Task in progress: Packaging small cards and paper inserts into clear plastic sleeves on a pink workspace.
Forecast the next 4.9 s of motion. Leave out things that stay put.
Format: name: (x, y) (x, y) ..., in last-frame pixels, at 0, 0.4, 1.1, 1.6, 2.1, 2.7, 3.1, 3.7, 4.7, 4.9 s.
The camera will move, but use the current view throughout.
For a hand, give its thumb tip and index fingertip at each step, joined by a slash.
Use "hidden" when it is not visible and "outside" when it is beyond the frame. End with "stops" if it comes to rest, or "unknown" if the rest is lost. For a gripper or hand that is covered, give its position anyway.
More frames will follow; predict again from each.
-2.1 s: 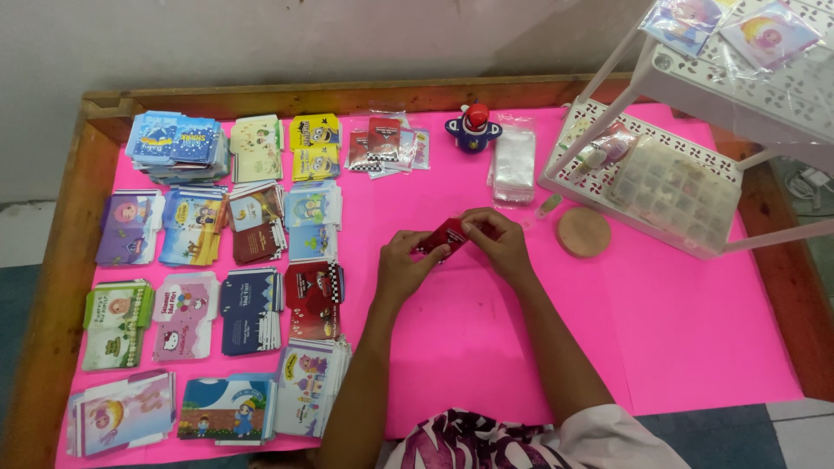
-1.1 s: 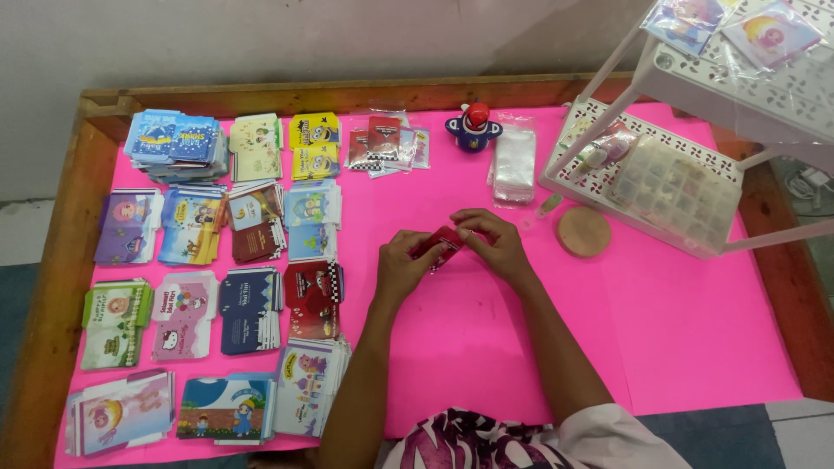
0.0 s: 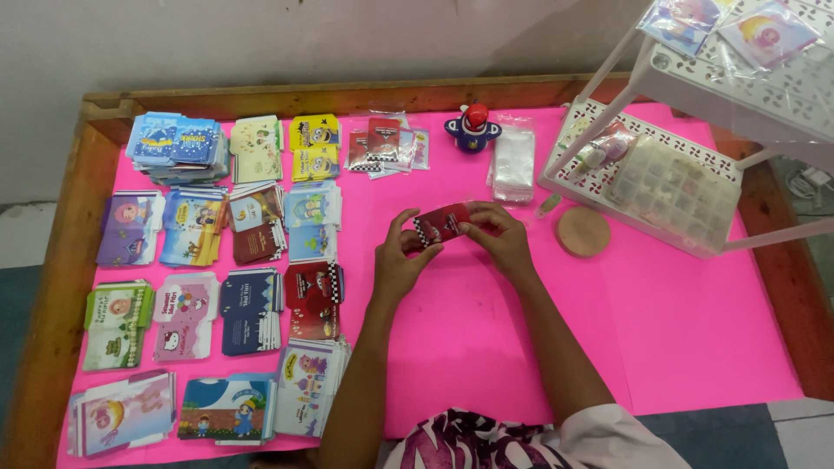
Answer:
red card envelope in clear sleeve: (442, 224) (442, 222) (431, 232) (436, 259) (443, 251) (437, 240) (432, 226) (431, 216) (399, 142) (396, 142)
left hand: (439, 250)/(416, 211) (437, 248)/(418, 215) (430, 236)/(421, 224) (432, 237)/(427, 226) (429, 235)/(424, 234) (418, 225)/(408, 211) (416, 230)/(410, 228) stops
right hand: (461, 229)/(468, 224) (459, 232)/(468, 226) (453, 234)/(458, 223) (448, 247)/(470, 194) (452, 234)/(457, 210) (447, 232)/(449, 224) (446, 229)/(450, 215) (449, 230)/(451, 223) (409, 157)/(421, 151) (408, 157)/(417, 153)

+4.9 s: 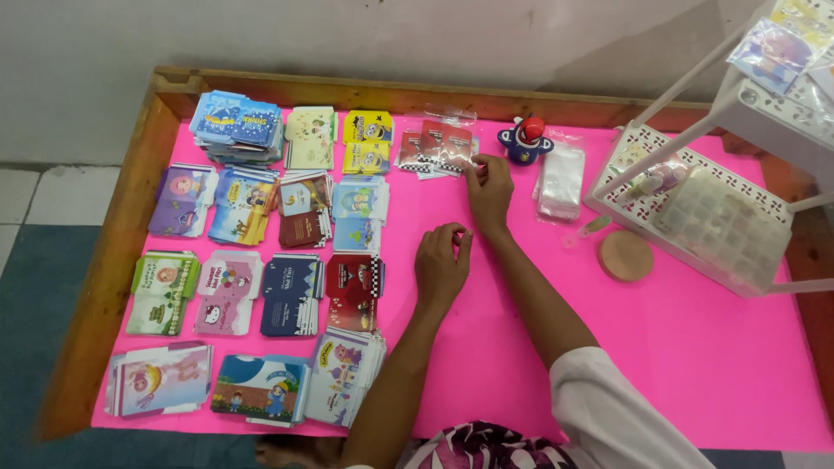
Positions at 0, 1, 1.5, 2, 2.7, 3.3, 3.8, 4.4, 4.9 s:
red card envelope in clear sleeve: (455, 149) (438, 147) stops
red envelope blank with white back: (353, 292) (353, 292) (353, 292) (376, 285) (381, 283) (450, 257) (486, 248) stops
small glue bottle: (594, 225) (594, 225) (594, 225) (594, 225) (594, 225) (594, 225) (594, 225) (613, 230) (534, 250)
left hand: (473, 233)/(464, 232) (468, 233)/(463, 234) (503, 263)/(501, 254) (386, 285)/(373, 268) (371, 289)/(374, 273) (439, 270)/(431, 246) (481, 253)/(486, 245) (486, 266)/(485, 248) (489, 258)/(481, 244)
right hand: (464, 164)/(474, 161) (443, 185)/(452, 162) (447, 241)/(448, 228) (404, 272)/(404, 260) (397, 268)/(403, 255) (473, 245)/(475, 236) (520, 274)/(507, 274) (600, 232)/(627, 227) (538, 253)/(538, 233)

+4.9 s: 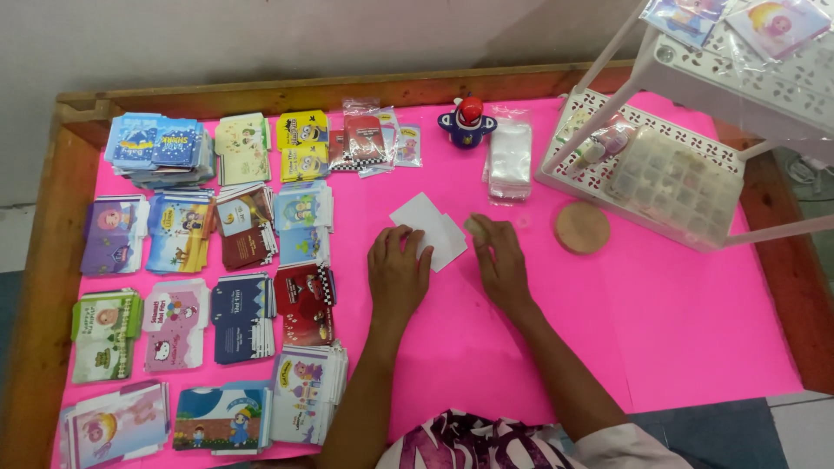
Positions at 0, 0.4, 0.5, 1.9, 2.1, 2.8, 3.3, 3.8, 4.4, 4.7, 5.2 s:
small glue bottle: (477, 232) (460, 248) (453, 253) (471, 235) (480, 231) (467, 253) (460, 263) (447, 272) (458, 270) (456, 274) (445, 280)
left hand: (430, 248)/(422, 234) (427, 252)/(420, 234) (427, 253)/(420, 234) (428, 254)/(423, 237) (424, 255)/(423, 238) (440, 275)/(436, 250) (437, 260)/(433, 250) (424, 265)/(431, 248) (417, 262)/(430, 249) stops
right hand: (476, 236)/(474, 216) (445, 255)/(452, 244) (440, 262)/(444, 248) (458, 240)/(467, 229) (464, 236)/(474, 224) (462, 260)/(456, 245) (457, 264)/(455, 255) (442, 269)/(439, 261) (460, 269)/(456, 264) (455, 271)/(447, 262) (451, 270)/(431, 266)

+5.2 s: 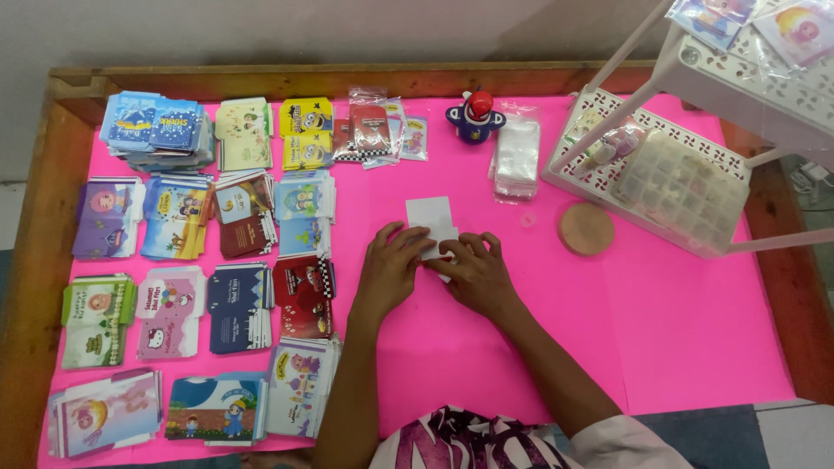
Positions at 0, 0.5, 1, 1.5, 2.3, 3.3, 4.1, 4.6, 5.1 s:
small glue bottle: (446, 276) (457, 270) (469, 263) (447, 277) (477, 261) (465, 245) (470, 240) (470, 241) (525, 207)
left hand: (415, 259)/(435, 245) (414, 259)/(433, 245) (414, 259)/(434, 245) (417, 258)/(433, 244) (437, 257)/(433, 234) (434, 266)/(437, 238) stops
right hand: (453, 266)/(433, 261) (466, 265)/(452, 264) (473, 262)/(466, 260) (453, 270)/(434, 266) (471, 251)/(460, 238) (441, 250)/(454, 241) (447, 242)/(459, 238) (448, 245)/(458, 230) (517, 207)/(534, 186)

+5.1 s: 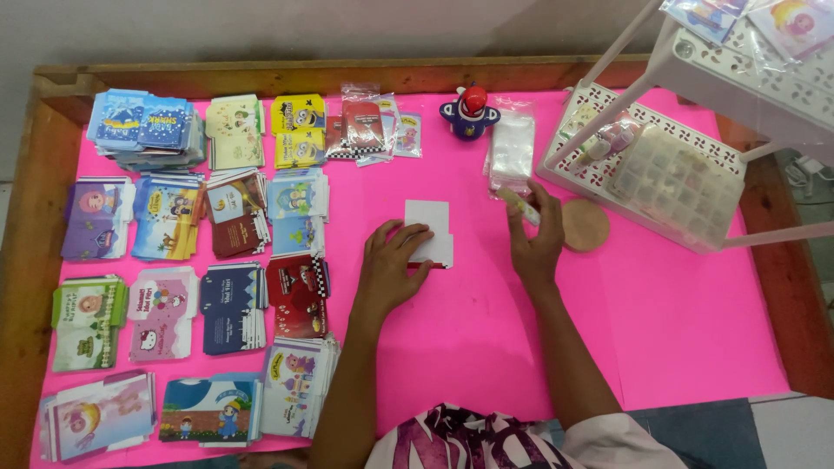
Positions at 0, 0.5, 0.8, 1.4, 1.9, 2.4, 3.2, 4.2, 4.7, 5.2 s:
red envelope blank with white back: (429, 233) (431, 229) (433, 226) (430, 226) (422, 230) (426, 248) (431, 257) stops
small glue bottle: (519, 205) (545, 191) (551, 192) (546, 194) stops
left hand: (428, 266)/(431, 236) (439, 258)/(435, 233) (446, 253)/(439, 231) (446, 253)/(438, 232) (451, 252)/(431, 231) (443, 250)/(431, 244) (428, 244)/(429, 230) stops
right hand: (511, 205)/(528, 183) (537, 196)/(555, 184) (542, 198)/(561, 186) (531, 200)/(565, 183) (455, 239)/(463, 227) (455, 236)/(462, 221) (450, 242)/(451, 227) (448, 243)/(448, 233) (449, 244)/(445, 227) (450, 245)/(446, 235)

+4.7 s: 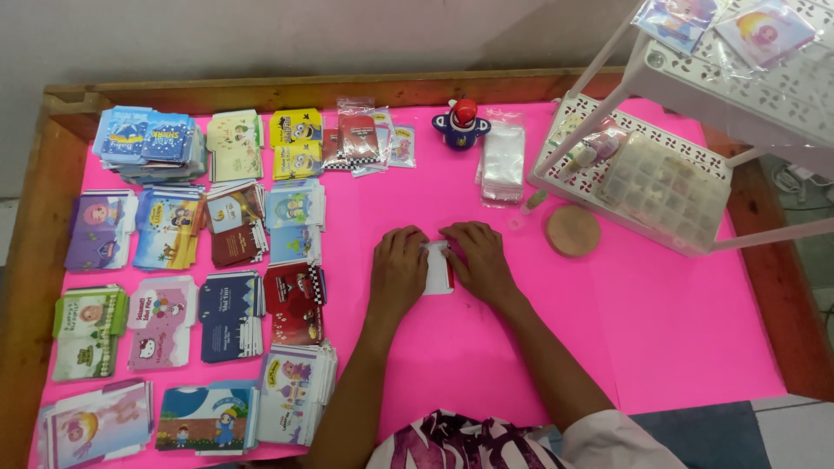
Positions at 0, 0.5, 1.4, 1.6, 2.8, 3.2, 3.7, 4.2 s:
red envelope blank with white back: (430, 268) (428, 268) (430, 270) (427, 269) (425, 270) (404, 255) (403, 241) (404, 240)
right hand: (445, 250)/(440, 233) (445, 251)/(441, 241) (446, 249)/(437, 244) (446, 248)/(439, 246) (473, 244)/(451, 243) (456, 260)/(445, 259) (454, 266)/(441, 260) (442, 255)/(435, 248)

